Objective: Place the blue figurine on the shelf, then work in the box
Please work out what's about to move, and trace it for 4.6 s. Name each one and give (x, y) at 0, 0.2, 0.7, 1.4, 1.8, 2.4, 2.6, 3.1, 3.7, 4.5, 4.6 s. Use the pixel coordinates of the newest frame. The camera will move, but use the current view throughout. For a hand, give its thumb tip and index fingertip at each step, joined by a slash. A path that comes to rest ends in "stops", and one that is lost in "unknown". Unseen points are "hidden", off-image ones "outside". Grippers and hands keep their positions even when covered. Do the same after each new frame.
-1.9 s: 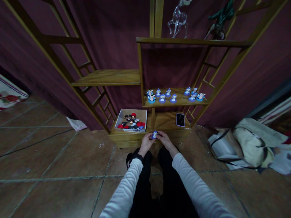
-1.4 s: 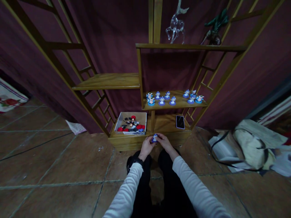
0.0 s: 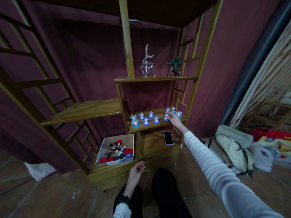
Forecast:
right hand: (166, 116)/(165, 114) (165, 118)/(164, 114) (164, 121)/(164, 113) (165, 122)/(166, 116) (156, 123)/(158, 119) (155, 122)/(159, 117) (155, 122)/(159, 118) (165, 121)/(168, 118) (165, 121)/(168, 117) (172, 119)/(175, 116) (172, 119)/(176, 115)

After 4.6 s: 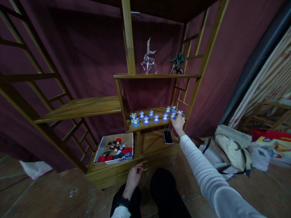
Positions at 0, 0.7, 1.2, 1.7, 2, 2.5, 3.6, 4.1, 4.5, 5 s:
left hand: (142, 168)/(143, 165) (142, 169)/(144, 166) (142, 170)/(144, 166) (142, 172)/(144, 167) (141, 172)/(142, 167) (106, 154)/(107, 154) (97, 147)/(96, 146) (105, 146)/(105, 144) (114, 144)/(113, 144) (108, 147)/(105, 146)
right hand: (172, 118)/(176, 115) (173, 119)/(176, 114) (166, 120)/(169, 117) (167, 121)/(168, 118) (161, 137)/(159, 133) (134, 153)/(131, 154) (122, 150)/(121, 149) (124, 144)/(124, 143) (118, 144)/(119, 143) (123, 150)/(122, 149)

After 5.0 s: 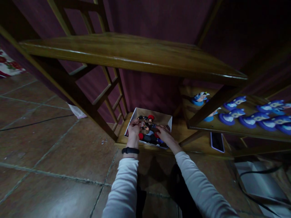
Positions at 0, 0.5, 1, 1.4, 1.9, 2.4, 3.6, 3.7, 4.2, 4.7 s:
blue and white figurine: (160, 140) (160, 140) (160, 140) (160, 140) (159, 141) (157, 127) (158, 127) stops
dark figurine with red base: (146, 127) (146, 126) (150, 126) (150, 126) (147, 124) (150, 125) (152, 126) stops
left hand: (142, 124)/(139, 121) (143, 126)/(142, 121) (153, 130)/(152, 124) (153, 129)/(152, 122) (148, 127)/(146, 121) (152, 128)/(152, 125) unknown
right hand: (157, 132)/(155, 130) (159, 131)/(158, 130) (158, 127)/(157, 126) (160, 127)/(157, 126) (163, 142)/(159, 139) (158, 128)/(156, 127) (159, 129)/(156, 124) stops

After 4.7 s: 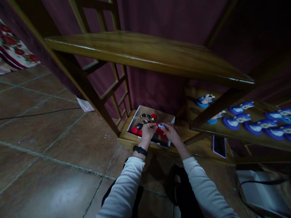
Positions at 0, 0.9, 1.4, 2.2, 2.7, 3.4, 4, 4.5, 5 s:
right hand: (162, 128)/(159, 124) (161, 129)/(160, 126) (161, 127)/(161, 122) (162, 126)/(162, 128) (162, 126)/(163, 126) (163, 127)/(163, 126) (162, 128)/(161, 127) (161, 130)/(161, 130) (165, 126)/(163, 125)

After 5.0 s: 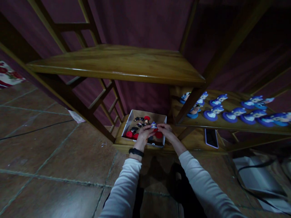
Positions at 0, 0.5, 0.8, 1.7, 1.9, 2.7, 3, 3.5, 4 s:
blue and white figurine: (154, 125) (153, 126) (155, 125) (159, 124) (160, 125) (158, 125) (154, 127) (158, 133) (157, 133)
left hand: (155, 129)/(152, 127) (156, 129)/(152, 128) (157, 129)/(154, 126) (153, 132)/(155, 122) (153, 132)/(155, 123) (154, 133)/(155, 126) (157, 132)/(156, 128) (157, 135)/(156, 135) (155, 137)/(154, 135)
right hand: (157, 126)/(156, 126) (157, 128)/(156, 128) (157, 127)/(156, 126) (157, 126)/(157, 124) (157, 127)/(157, 125) (156, 128)/(157, 126) (156, 129)/(156, 128) (162, 135)/(161, 134) (161, 136)/(160, 134)

